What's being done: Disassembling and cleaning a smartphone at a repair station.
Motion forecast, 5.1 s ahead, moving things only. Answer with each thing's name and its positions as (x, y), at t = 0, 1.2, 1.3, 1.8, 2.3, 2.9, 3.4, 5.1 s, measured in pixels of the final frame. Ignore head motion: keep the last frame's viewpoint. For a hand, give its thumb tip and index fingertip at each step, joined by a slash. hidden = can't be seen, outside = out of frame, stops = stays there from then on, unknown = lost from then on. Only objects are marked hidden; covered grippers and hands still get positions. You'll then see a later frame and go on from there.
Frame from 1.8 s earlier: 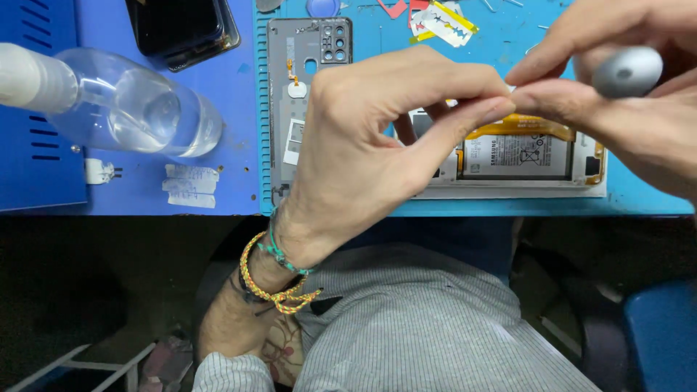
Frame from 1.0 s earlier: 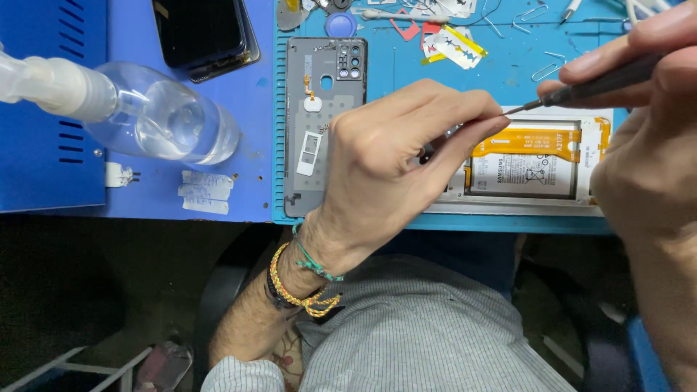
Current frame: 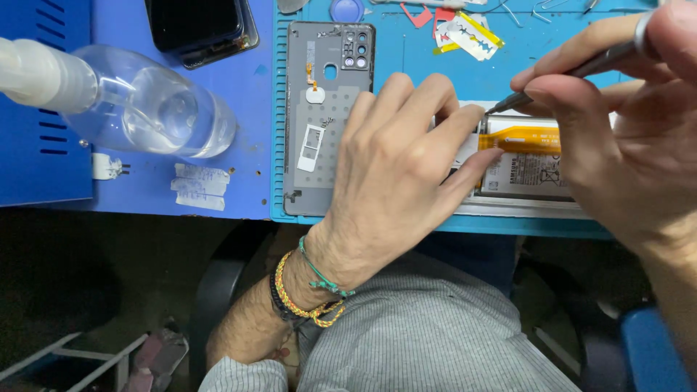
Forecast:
dark grey precision screwdriver: (583, 68) (543, 95) (531, 87) (548, 71) (542, 77) (554, 64) outside outside
left hand: (497, 149)/(462, 131) (284, 116)/(304, 138) (291, 118)/(306, 149) (285, 109)/(310, 145) (320, 115)/(308, 138) (323, 111)/(316, 119) (546, 109)/(585, 130) (668, 144)/(645, 144)
right hand: (551, 71)/outside (549, 89)/(545, 101) (560, 67)/(532, 42) (547, 82)/(523, 76) (565, 52)/(535, 62) (520, 66)/(503, 91) outside outside/(696, 120)

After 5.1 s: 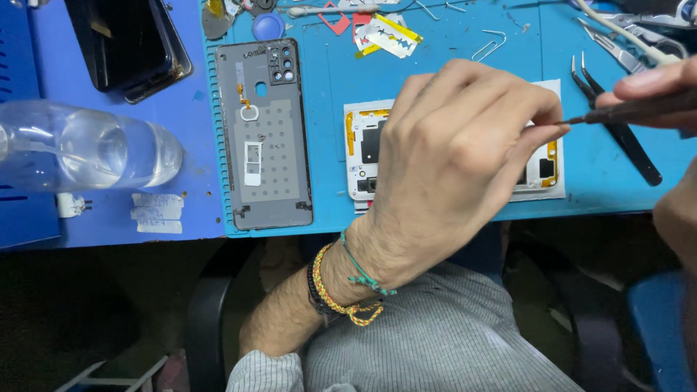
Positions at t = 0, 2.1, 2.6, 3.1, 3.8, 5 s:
dark grey precision screwdriver: (648, 109) (630, 125) (641, 106) (658, 122) (648, 135) hidden
left hand: (564, 118)/(543, 120) (258, 131)/(257, 159) (523, 144)/(484, 158) (546, 112)/(533, 136) (540, 122)/(534, 152) (214, 172)/(219, 164)
right hand: (660, 160)/(626, 86) (625, 125)/(607, 128) (623, 90)/(595, 99) outside/(640, 110) (641, 120)/(629, 135) unknown

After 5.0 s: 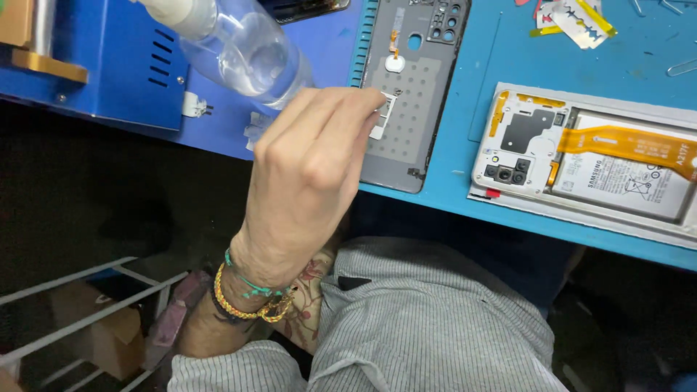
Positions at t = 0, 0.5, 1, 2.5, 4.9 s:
left hand: (365, 110)/(378, 103) (373, 77)/(381, 100) (375, 77)/(381, 117) outside (373, 81)/(372, 114)

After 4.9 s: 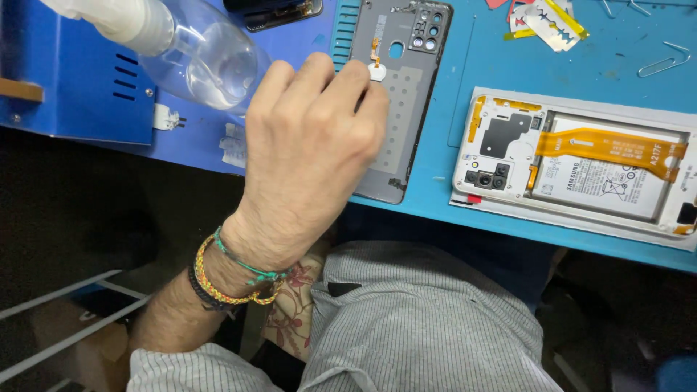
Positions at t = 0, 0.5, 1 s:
left hand: (353, 87)/(354, 121) (355, 79)/(364, 120) (372, 71)/(361, 115)

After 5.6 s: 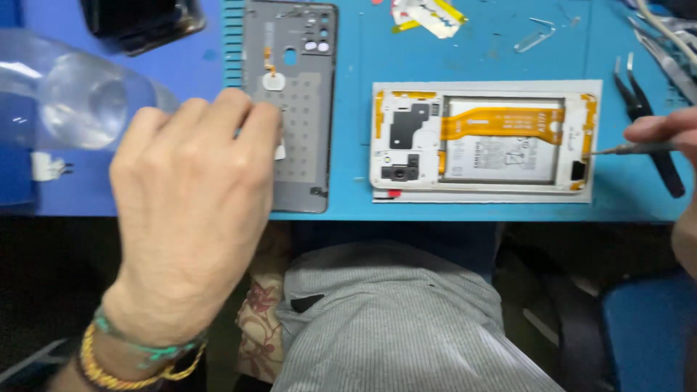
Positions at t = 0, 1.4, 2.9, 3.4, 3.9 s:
dark grey precision screwdriver: (657, 146) (678, 168) hidden hidden (650, 183)
left hand: (247, 129)/(252, 149) (572, 122)/(561, 176) (255, 115)/(261, 88) (218, 117)/(235, 134) (238, 101)/(252, 149)
right hand: (692, 131)/(648, 129) outside/(655, 152) unknown

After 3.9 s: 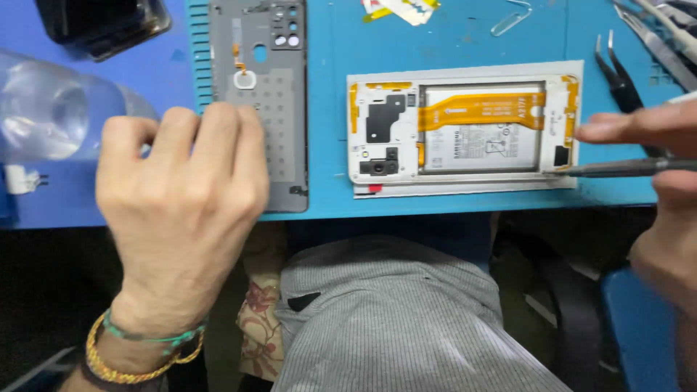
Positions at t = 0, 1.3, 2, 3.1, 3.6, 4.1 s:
dark grey precision screwdriver: (637, 168) (678, 111) (661, 71) hidden hidden hidden
left hand: (205, 105)/(225, 154) (525, 80)/(529, 135) (558, 51)/(557, 98) (223, 112)/(215, 78) (207, 102)/(225, 117) (207, 84)/(230, 133)
right hand: (674, 169)/(649, 169) (682, 116)/(649, 87) (692, 56)/(657, 53) unknown

